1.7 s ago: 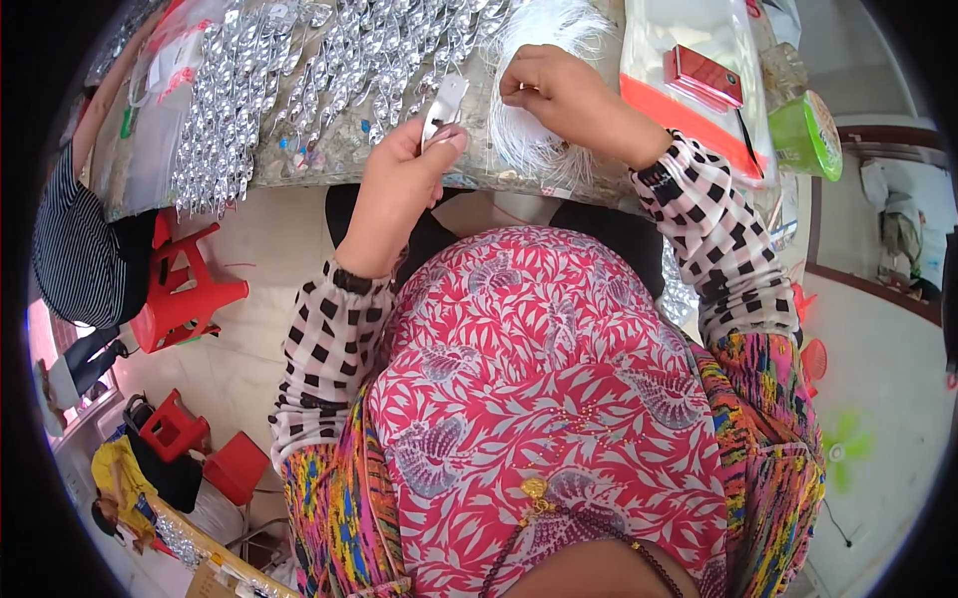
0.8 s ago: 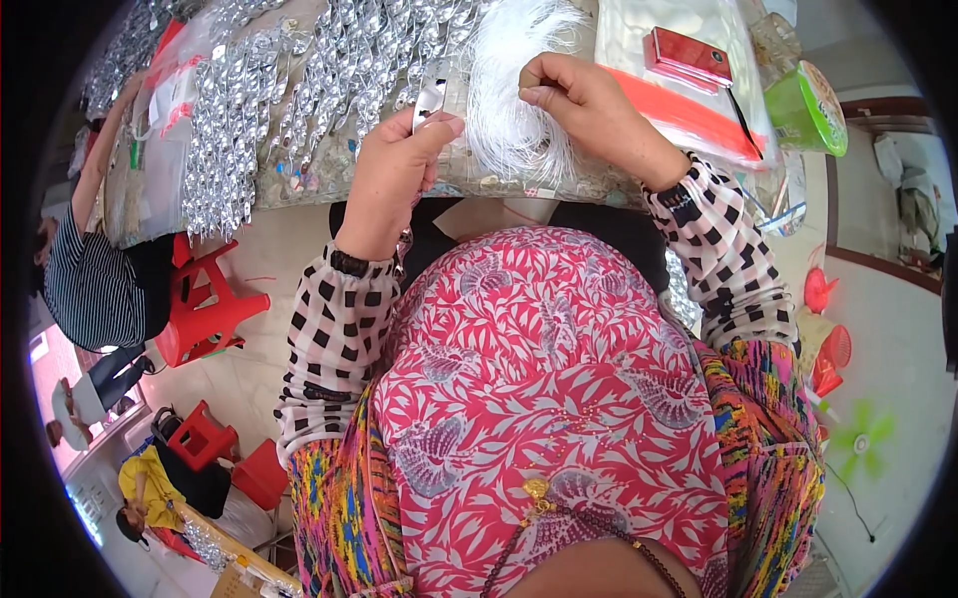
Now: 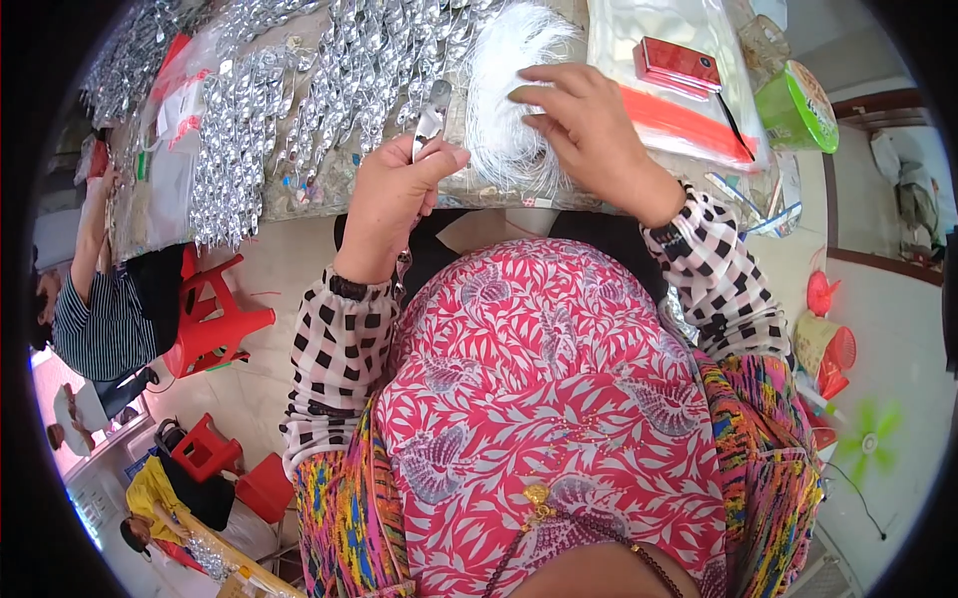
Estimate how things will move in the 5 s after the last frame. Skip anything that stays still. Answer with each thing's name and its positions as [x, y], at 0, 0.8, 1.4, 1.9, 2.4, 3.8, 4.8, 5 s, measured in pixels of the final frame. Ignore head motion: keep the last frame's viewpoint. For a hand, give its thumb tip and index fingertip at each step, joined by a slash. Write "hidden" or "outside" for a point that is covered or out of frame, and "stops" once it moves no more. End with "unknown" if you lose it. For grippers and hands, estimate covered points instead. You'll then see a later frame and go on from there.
twisted silver metal strip: [430, 123] [437, 133] [456, 134] [477, 137] [486, 146] [382, 259] [430, 200] [427, 201]
white string: [486, 135] [477, 160] [508, 149] [506, 135] [500, 132] [629, 151] [647, 166] [654, 164]
left hand: [459, 152]/[454, 154] [466, 163]/[455, 172] [454, 141]/[480, 149] [468, 155]/[483, 149] [477, 166]/[486, 156] [558, 186]/[589, 154] [579, 183]/[618, 164] [584, 180]/[621, 161]
right hand: [542, 107]/[531, 84] [496, 162]/[493, 150] [516, 154]/[514, 156] [515, 139]/[510, 141] [509, 139]/[507, 134] [676, 173]/[668, 156] [673, 175]/[671, 164] [688, 173]/[688, 163]

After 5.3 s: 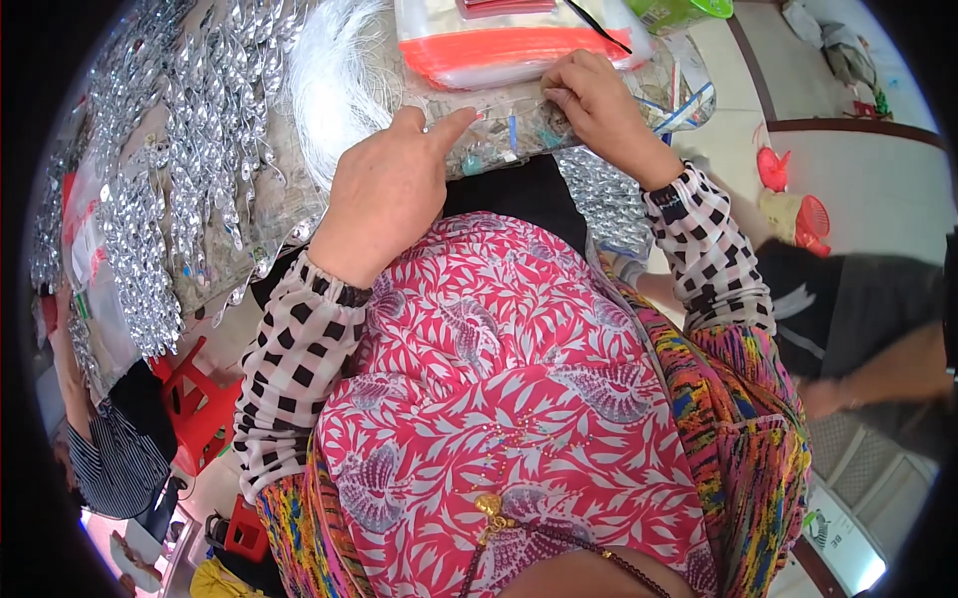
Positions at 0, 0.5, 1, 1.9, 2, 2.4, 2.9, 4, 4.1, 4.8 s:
twisted silver metal strip: [281, 250] [291, 245] [298, 241] [298, 246] [297, 249] [264, 298] [373, 249] hidden hidden hidden
white string: [512, 103] [520, 96] [517, 105] [506, 107] [508, 105] [507, 100] [409, 189] [365, 209] [367, 208] [378, 212]
left hand: [431, 153]/[465, 117] [440, 150]/[470, 112] [447, 154]/[476, 116] [445, 159]/[468, 123] [443, 158]/[466, 122] [432, 156]/[453, 122] [354, 266]/[369, 255] [346, 228]/[354, 221] stops
right hand: [555, 91]/[555, 85] [564, 85]/[566, 81] [553, 100]/[556, 93] [556, 111]/[541, 97] [559, 108]/[548, 95] [567, 93]/[561, 86] [467, 127]/[450, 125] [377, 179]/[370, 177] [380, 185]/[374, 183] [407, 207]/[406, 206]

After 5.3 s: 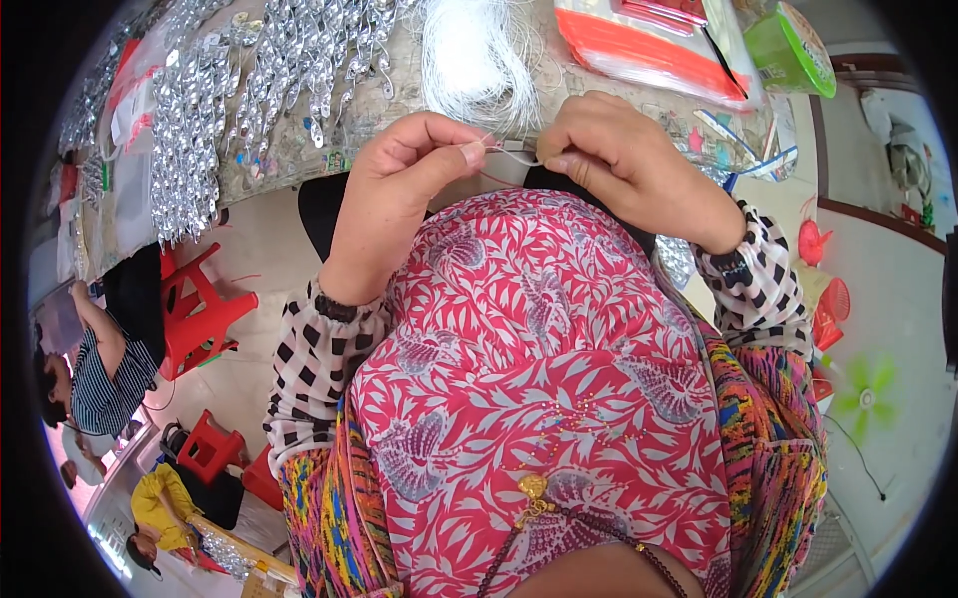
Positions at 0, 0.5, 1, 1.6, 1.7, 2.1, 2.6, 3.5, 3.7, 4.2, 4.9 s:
white string: [512, 154] [527, 167] [534, 160] [536, 161] [536, 162] [534, 171] [539, 173] [538, 173] [536, 166] [475, 131] [474, 163]
left hand: [473, 148]/[481, 143] [501, 145]/[511, 152] [518, 159]/[519, 167] [522, 170]/[528, 173] [523, 172]/[528, 175] [524, 178]/[526, 182] [526, 180]/[528, 178] [519, 180]/[522, 181] [497, 172]/[503, 172] [447, 145]/[457, 140] [457, 170]/[467, 171]
right hand: [560, 162]/[561, 153] [573, 182]/[565, 172] [563, 172]/[563, 155] [574, 170]/[556, 140] [570, 173]/[550, 144] [563, 178]/[552, 159] [562, 178]/[560, 164] [564, 179]/[550, 168] [573, 166]/[556, 172] [517, 164]/[493, 141] [503, 174]/[489, 146]

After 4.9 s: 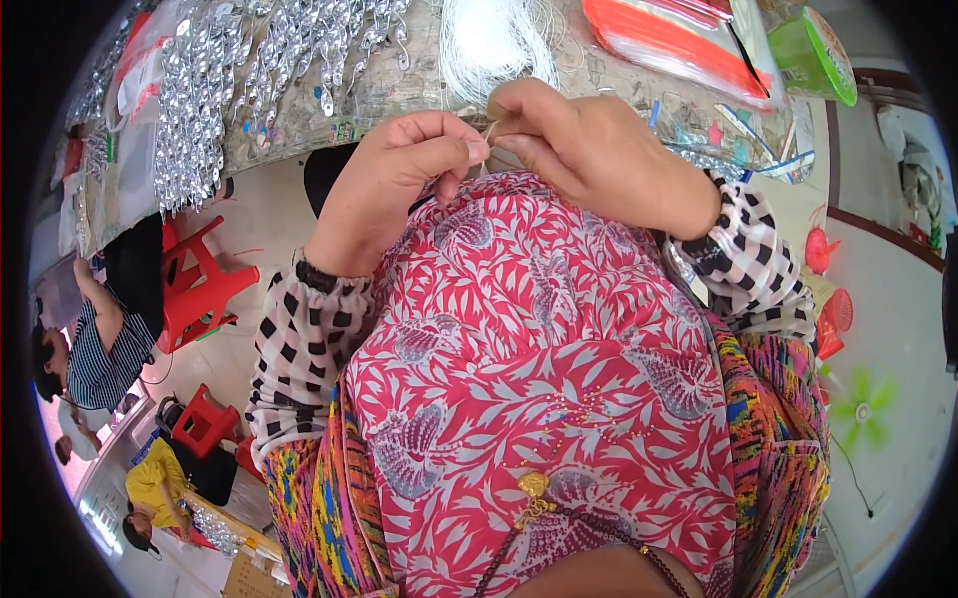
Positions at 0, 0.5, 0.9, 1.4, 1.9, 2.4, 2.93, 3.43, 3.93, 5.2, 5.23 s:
twisted silver metal strip: hidden hidden [326, 240] hidden hidden hidden hidden [453, 161] [191, 113] hidden hidden
white string: [488, 138] [501, 173] [474, 151] [527, 93] [501, 115] [504, 114] [600, 38] [596, 10] [520, 77] [564, 112] [563, 114]
left hand: [470, 144]/[479, 146] [491, 178]/[495, 176] [457, 150]/[457, 148] [461, 154]/[469, 156] [467, 143]/[485, 137] [467, 143]/[485, 142] [472, 172]/[489, 179] [443, 179]/[459, 186] [188, 136]/[194, 133] [354, 147]/[351, 133] [365, 150]/[363, 135]
right hand: [517, 151]/[504, 122] [515, 178]/[493, 142] [478, 149]/[472, 103] [592, 45]/[616, 7] [522, 107]/[526, 53] [527, 112]/[524, 71] [631, 18]/outside outside [546, 74]/[540, 60] [588, 105]/[579, 95] [586, 108]/[577, 98]

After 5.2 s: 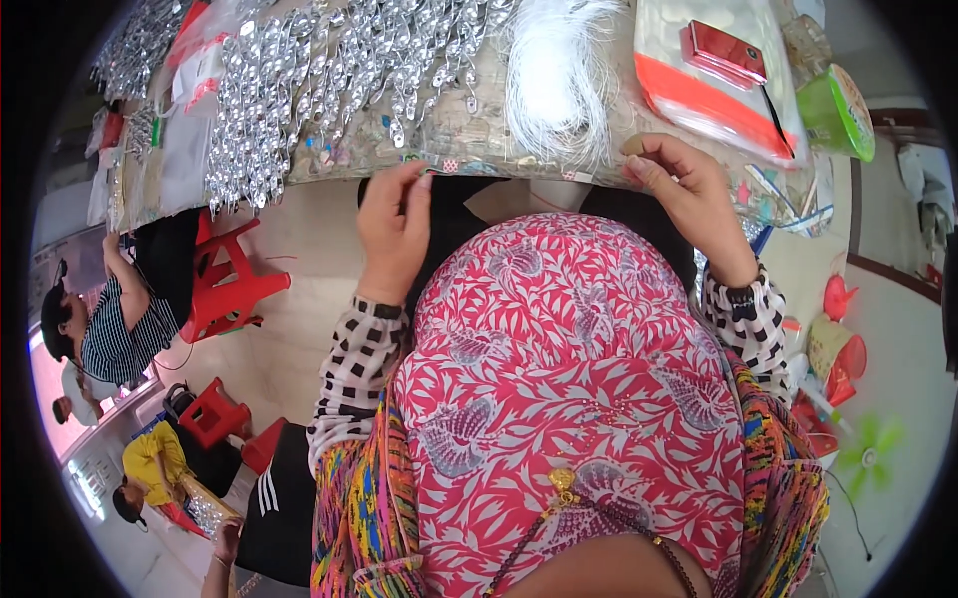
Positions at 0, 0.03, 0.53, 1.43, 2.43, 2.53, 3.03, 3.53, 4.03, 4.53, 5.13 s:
white string: [611, 169] [610, 171] [560, 178] hidden hidden hidden hidden hidden [657, 112] [667, 102] [662, 99]
left hand: [417, 179]/[415, 165] [427, 182]/[425, 168] [500, 164]/[484, 155] [473, 185]/[468, 182] [415, 167]/[410, 163] [384, 151]/[381, 146] [356, 35]/[340, 28] [391, 17]/[352, 26] [401, 27]/[368, 17] outside outside
right hand: [633, 165]/[625, 153] [631, 167]/[623, 156] [611, 186]/[607, 175] [518, 170]/[494, 146] [497, 164]/[501, 167] [541, 107]/[536, 110] [807, 142]/[803, 135] [748, 123]/[742, 117] [681, 113]/[678, 113] [682, 115]/[679, 117] [670, 113]/[667, 115]

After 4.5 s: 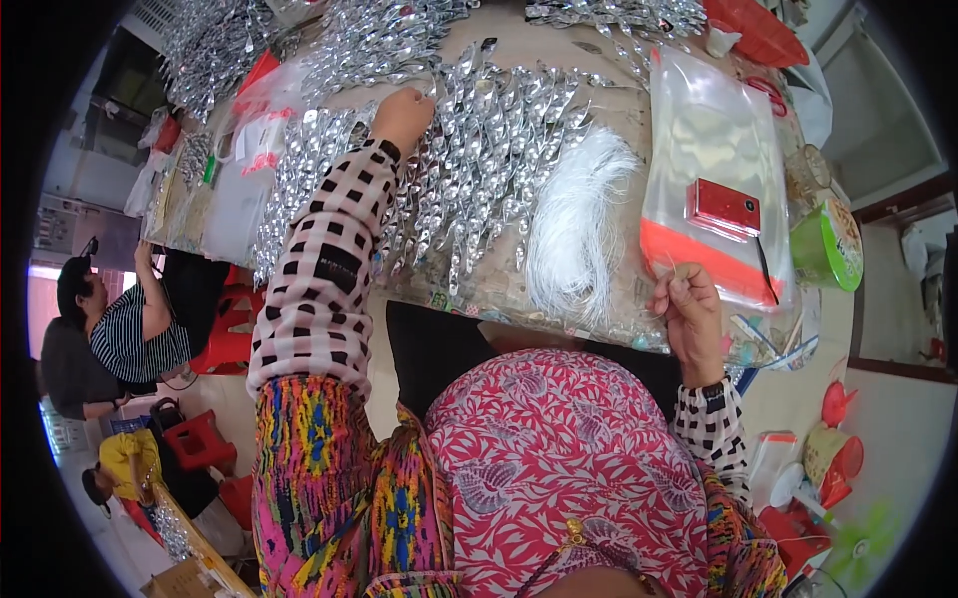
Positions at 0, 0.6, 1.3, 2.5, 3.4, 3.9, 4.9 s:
white string: [668, 266] [663, 263] [568, 302] [548, 316] [557, 311] [560, 314] [552, 291]
twisted silver metal strip: hidden [388, 77] [499, 309] [533, 315] [534, 314] [540, 319] [517, 311]
left hand: [432, 95]/[417, 93] [391, 86]/[386, 91] [481, 331]/[483, 320] [522, 321]/[539, 331] [520, 323]/[539, 328] [530, 330]/[546, 329] [545, 317]/[555, 281]
right hand: [679, 279]/[676, 280] [668, 277]/[666, 278] [575, 301]/[571, 295] [565, 342]/[564, 337] [574, 335]/[573, 330] [575, 334]/[574, 329] [671, 317]/[672, 307]

